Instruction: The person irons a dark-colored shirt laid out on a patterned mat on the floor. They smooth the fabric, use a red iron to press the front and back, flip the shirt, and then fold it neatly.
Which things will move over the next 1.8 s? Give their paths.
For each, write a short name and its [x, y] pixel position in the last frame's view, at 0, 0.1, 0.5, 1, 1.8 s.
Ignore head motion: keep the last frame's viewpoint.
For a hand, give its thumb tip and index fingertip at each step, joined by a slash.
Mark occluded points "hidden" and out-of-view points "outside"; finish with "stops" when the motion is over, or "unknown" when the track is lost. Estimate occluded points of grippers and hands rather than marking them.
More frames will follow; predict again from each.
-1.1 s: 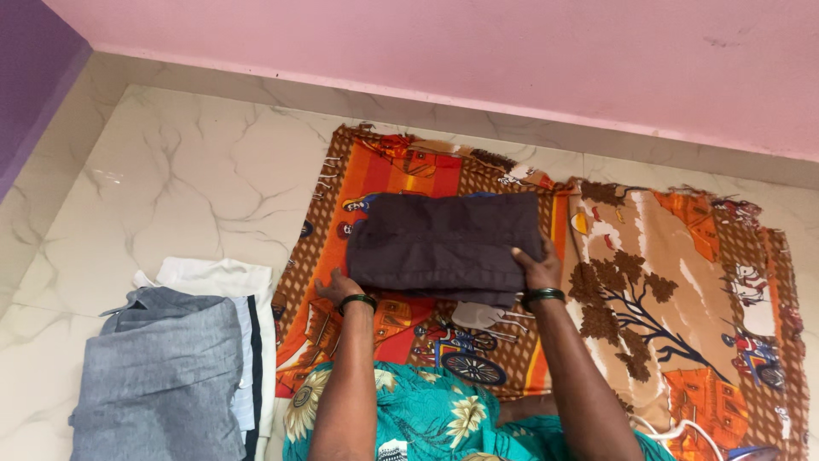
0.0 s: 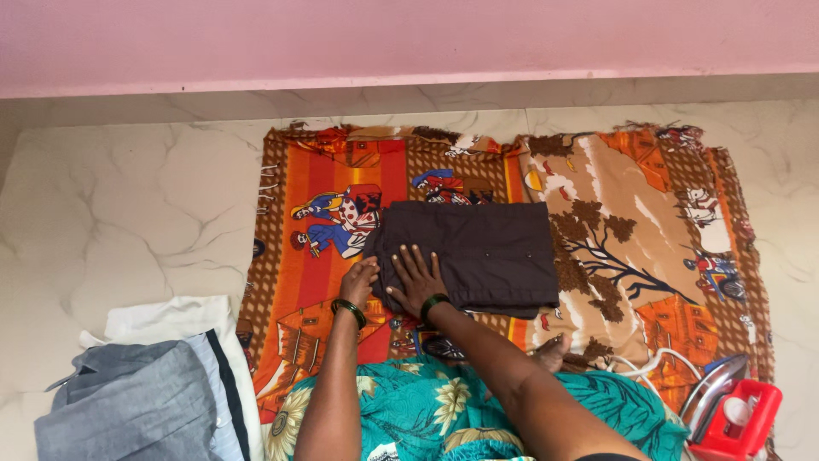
dark brown shirt: [467, 256] [466, 257] [463, 259] [468, 259] [434, 251]
left hand: [372, 264]/[373, 258] [374, 265]/[375, 259] [369, 265]/[372, 259] [368, 264]/[371, 260] [379, 257]/[390, 257]
right hand: [389, 288]/[396, 256] [397, 280]/[403, 255] [544, 258]/[568, 248] [543, 249]/[551, 253] [462, 251]/[479, 223]

